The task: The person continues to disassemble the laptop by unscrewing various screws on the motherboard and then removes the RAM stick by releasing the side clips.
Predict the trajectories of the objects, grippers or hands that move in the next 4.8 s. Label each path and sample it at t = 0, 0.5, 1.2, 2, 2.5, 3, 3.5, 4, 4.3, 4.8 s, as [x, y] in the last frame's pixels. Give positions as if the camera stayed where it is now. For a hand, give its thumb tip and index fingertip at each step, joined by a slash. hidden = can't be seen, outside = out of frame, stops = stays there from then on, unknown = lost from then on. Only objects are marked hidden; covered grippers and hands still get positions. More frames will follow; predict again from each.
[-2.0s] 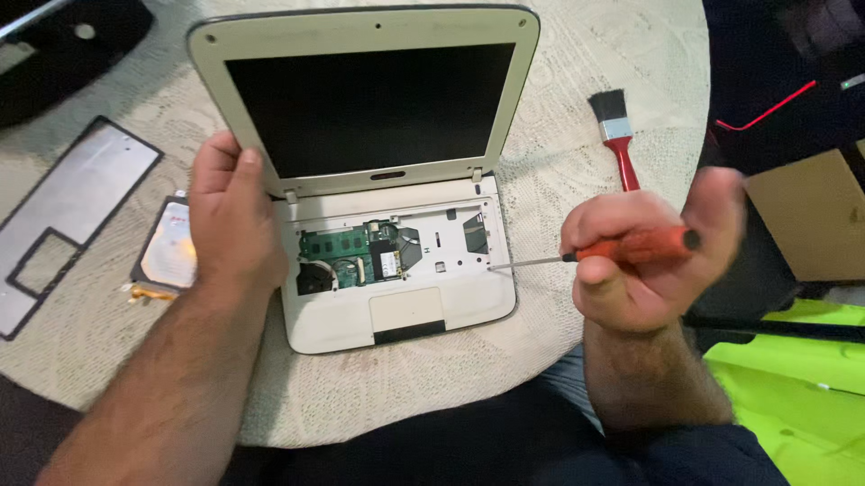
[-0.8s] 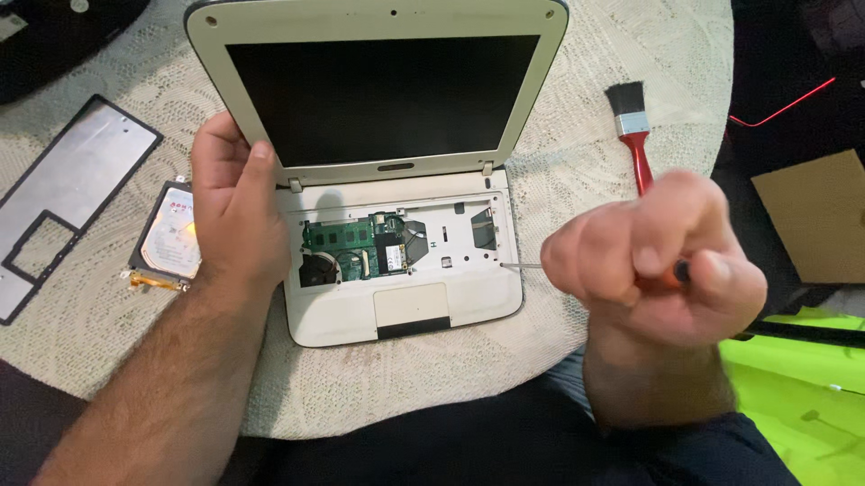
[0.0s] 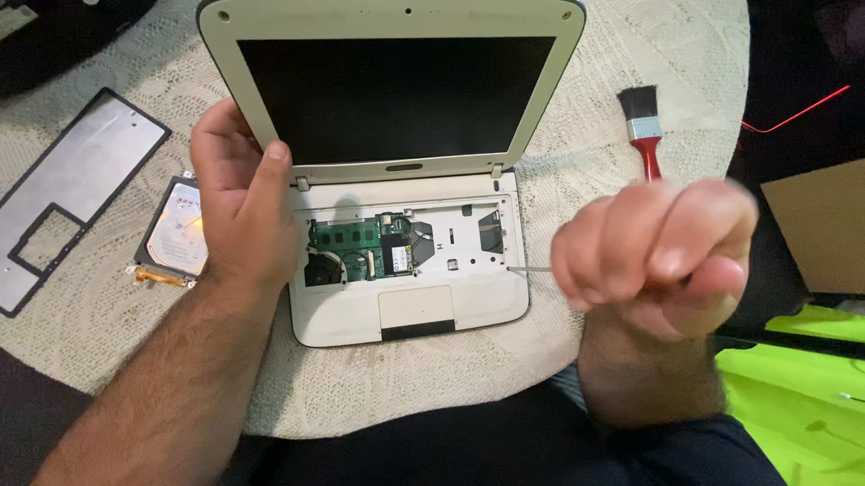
orange-handled screwdriver: [655, 282] [675, 306] [663, 240] [649, 240] [632, 223] [635, 238] [642, 241] [654, 229] [647, 231] [658, 236]
left hand: [277, 147]/[247, 103] [524, 278]/[523, 306] [576, 279]/[547, 259] [563, 279]/[537, 258] [541, 261]/[550, 267] [561, 283]/[527, 261] [561, 287]/[522, 262] [544, 263]/[545, 259] [545, 272]/[532, 255] [549, 275]/[538, 258]
right hand: [734, 278]/[662, 269] [740, 309]/[660, 289] [603, 269]/[677, 197] [616, 279]/[639, 203] [665, 227]/[666, 172] [643, 276]/[637, 199] [665, 269]/[640, 192] [666, 259]/[631, 183] [652, 268]/[629, 183] [667, 269]/[631, 188]

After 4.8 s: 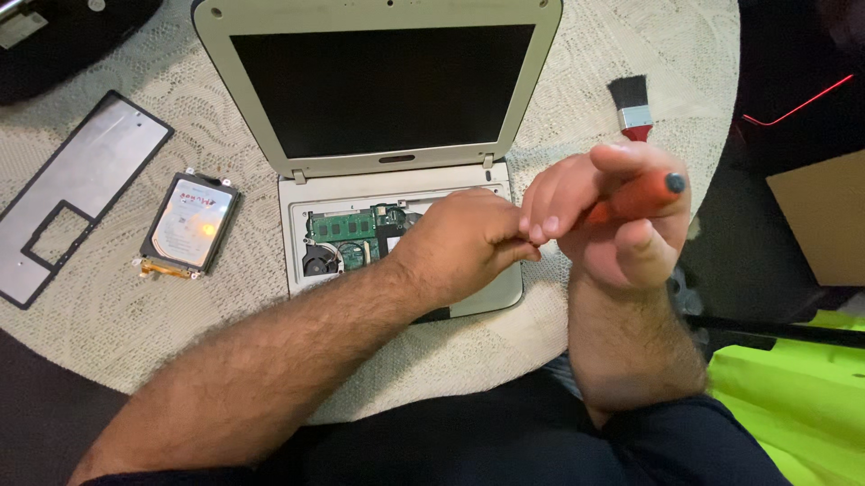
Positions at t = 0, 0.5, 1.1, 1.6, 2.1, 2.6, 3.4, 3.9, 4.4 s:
orange-handled screwdriver: [630, 201] [620, 204] [614, 205] [607, 216] [606, 210] [604, 205] [619, 204] [610, 209] [604, 216]
left hand: [539, 257]/[528, 241] [538, 255]/[525, 246] [542, 265]/[524, 243] [541, 267]/[521, 241] [534, 262]/[521, 242] [479, 254]/[485, 248] [480, 276]/[470, 256] [479, 278]/[467, 255] [480, 277]/[483, 248]
right hand: [640, 233]/[603, 157] [625, 237]/[599, 160] [623, 238]/[594, 169] [621, 246]/[594, 175] [596, 247]/[581, 179] [591, 234]/[579, 167] [614, 223]/[603, 164] [598, 233]/[583, 171] [593, 244]/[577, 180]

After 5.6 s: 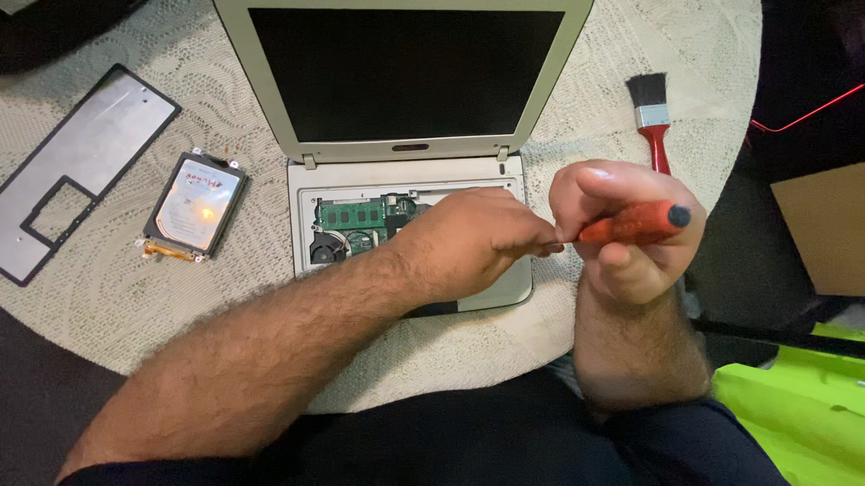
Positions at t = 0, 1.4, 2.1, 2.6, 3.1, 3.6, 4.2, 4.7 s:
orange-handled screwdriver: [624, 225] [611, 225] [617, 223] [612, 221] [612, 219] [621, 211] [666, 151] [636, 141]
tiny screw: hidden hidden hidden hidden [515, 252] [514, 250] [524, 191] [514, 183]
left hand: [536, 250]/[551, 251] [556, 269]/[531, 242] [546, 251]/[552, 251] [549, 267]/[543, 231] [500, 262]/[512, 247] [490, 265]/[488, 250] [476, 281]/[463, 278] [479, 288]/[468, 273]
right hand: [612, 259]/[591, 174] [590, 253]/[584, 183] [590, 255]/[586, 180] [589, 249]/[584, 183] [587, 247]/[590, 177] [599, 237]/[603, 173] [654, 164]/[687, 113] [606, 153]/[640, 98]

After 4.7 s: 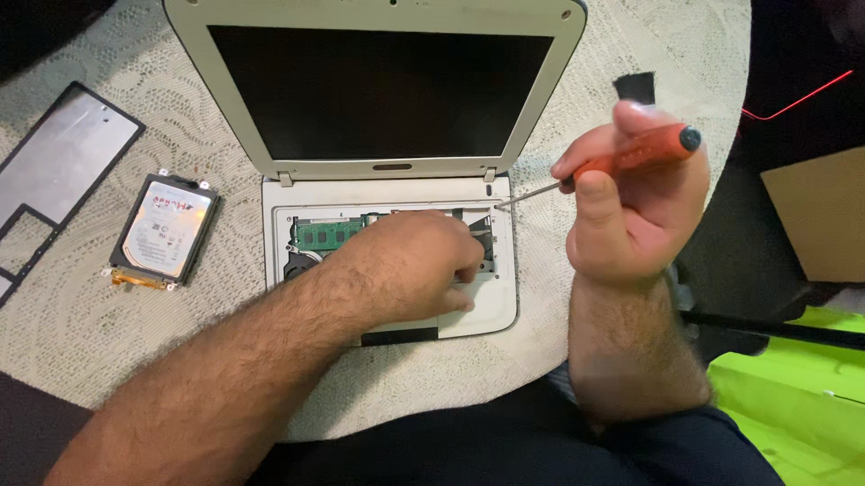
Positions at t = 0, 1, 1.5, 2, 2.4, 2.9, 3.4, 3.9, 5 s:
orange-handled screwdriver: [622, 161] [635, 115] [704, 176] [716, 160] [708, 154] [694, 155] [659, 70] [659, 46] [592, 214]
small white laptop: [389, 181] [389, 181] [389, 181] [389, 181] [389, 181] [394, 203] [394, 222] [389, 231] [395, 206]
tiny screw: [496, 205] [481, 220] [509, 182] [535, 146] [544, 131] [556, 180] [562, 127] hidden hidden
left hand: [466, 307]/[454, 291] [463, 306]/[455, 290] [462, 302]/[454, 288] [466, 310]/[443, 286] [480, 259]/[453, 258] [220, 123]/[237, 172] [234, 155]/[248, 133] [243, 162]/[249, 137] [214, 166]/[254, 162]
right hand: [591, 174]/[625, 115] [712, 118]/[655, 85] [856, 157]/[792, 164] [839, 138]/[798, 157] [836, 140]/[790, 158] [741, 136]/[716, 124] [697, 20]/[675, 26] [700, 17]/[656, 15] unknown

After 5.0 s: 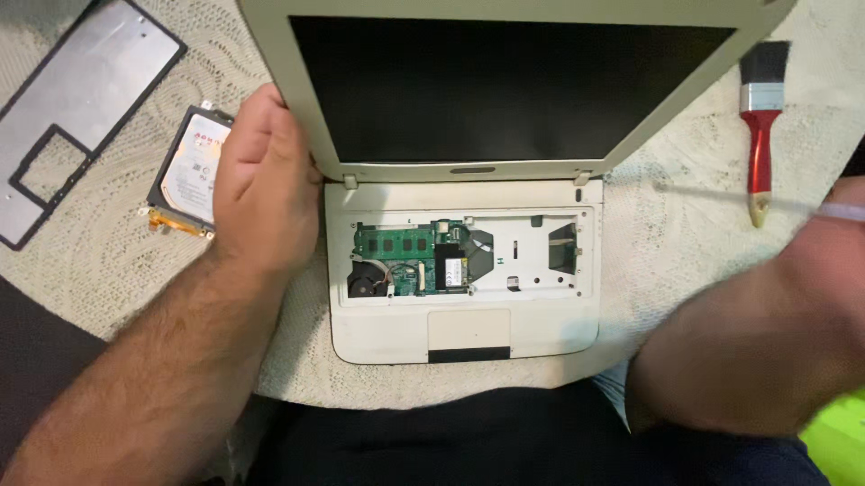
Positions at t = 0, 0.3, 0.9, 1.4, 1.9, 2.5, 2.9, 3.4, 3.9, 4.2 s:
orange-handled screwdriver: [760, 228] [723, 288] [599, 236] [426, 259] [391, 255] [373, 273] [298, 255] [297, 242] [271, 263] [324, 222]
left hand: [284, 108]/[325, 107] [233, 96]/[318, 89] [248, 73]/[302, 84] [297, 118]/[304, 136] [301, 119]/[306, 135] [300, 119]/[306, 139] [307, 132]/[272, 152] [359, 228]/[370, 221] [362, 236]/[365, 229] [382, 237]/[366, 227]

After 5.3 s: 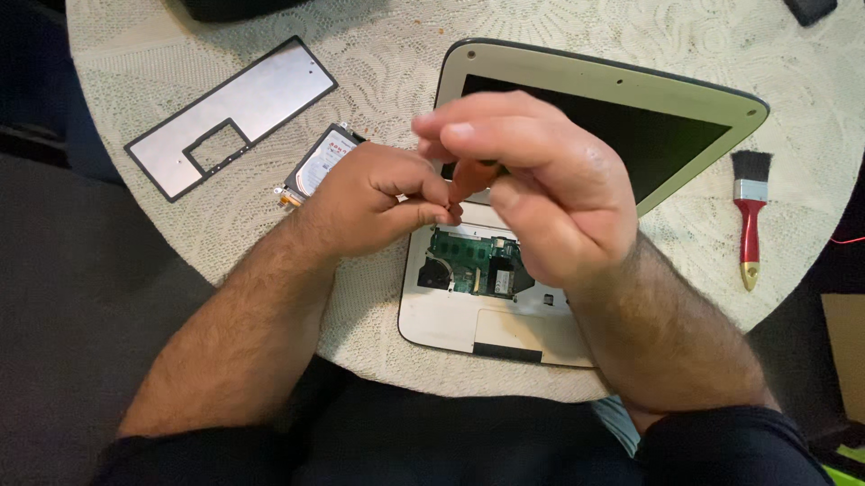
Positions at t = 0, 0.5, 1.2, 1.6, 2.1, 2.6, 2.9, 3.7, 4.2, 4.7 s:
orange-handled screwdriver: [469, 178] [477, 169] [481, 163] [485, 164] [491, 164] [478, 168] [483, 162] [467, 159] [470, 157] [503, 179]
left hand: [456, 219]/[453, 216] [470, 229]/[440, 205] [455, 209]/[471, 200] [474, 237]/[431, 203] [472, 239]/[430, 206] [469, 229]/[433, 207] [454, 218]/[452, 219] [445, 210]/[443, 215] [449, 215]/[447, 216] [409, 155]/[414, 173]
right hand: [498, 183]/[453, 140] [456, 183]/[465, 140] [464, 183]/[463, 121] [461, 193]/[462, 117] [459, 195]/[464, 117] [459, 199]/[465, 115] [456, 196]/[463, 111] [453, 188]/[454, 111] [450, 185]/[446, 112] [477, 205]/[467, 167]

